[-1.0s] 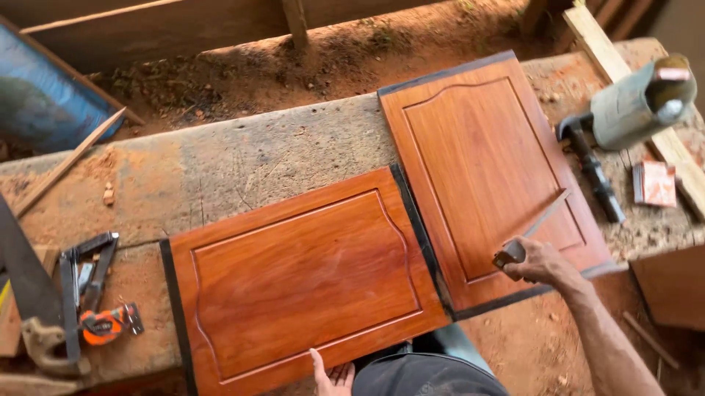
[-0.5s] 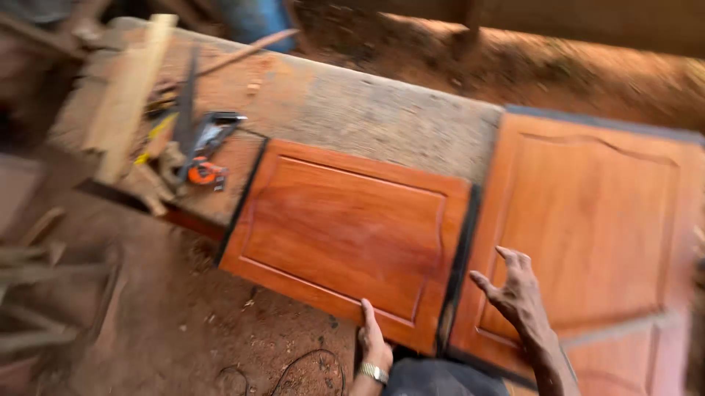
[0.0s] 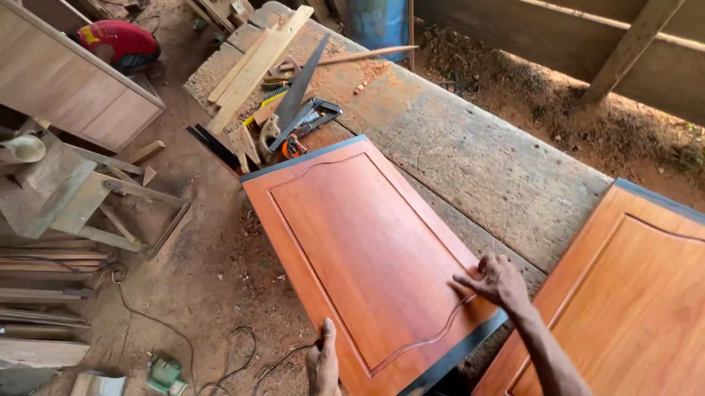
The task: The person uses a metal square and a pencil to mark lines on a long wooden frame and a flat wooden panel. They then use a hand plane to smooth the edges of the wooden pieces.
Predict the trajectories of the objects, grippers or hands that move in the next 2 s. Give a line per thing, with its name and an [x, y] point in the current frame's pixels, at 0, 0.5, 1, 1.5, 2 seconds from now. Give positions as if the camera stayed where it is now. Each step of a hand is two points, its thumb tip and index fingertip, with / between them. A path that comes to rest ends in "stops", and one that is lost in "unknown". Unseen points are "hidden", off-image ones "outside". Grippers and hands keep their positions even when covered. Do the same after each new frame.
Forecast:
dark reddish wooden door panel: [369, 264] [356, 259] [402, 250] [415, 161] [413, 151]
left hand: [324, 320]/[335, 340] [300, 319]/[310, 328] [312, 275]/[314, 303] [342, 168]/[340, 174] [484, 390]/[467, 377]
right hand: [457, 281]/[483, 271] [444, 273]/[473, 287] [487, 329]/[502, 342] [426, 262]/[436, 267] outside

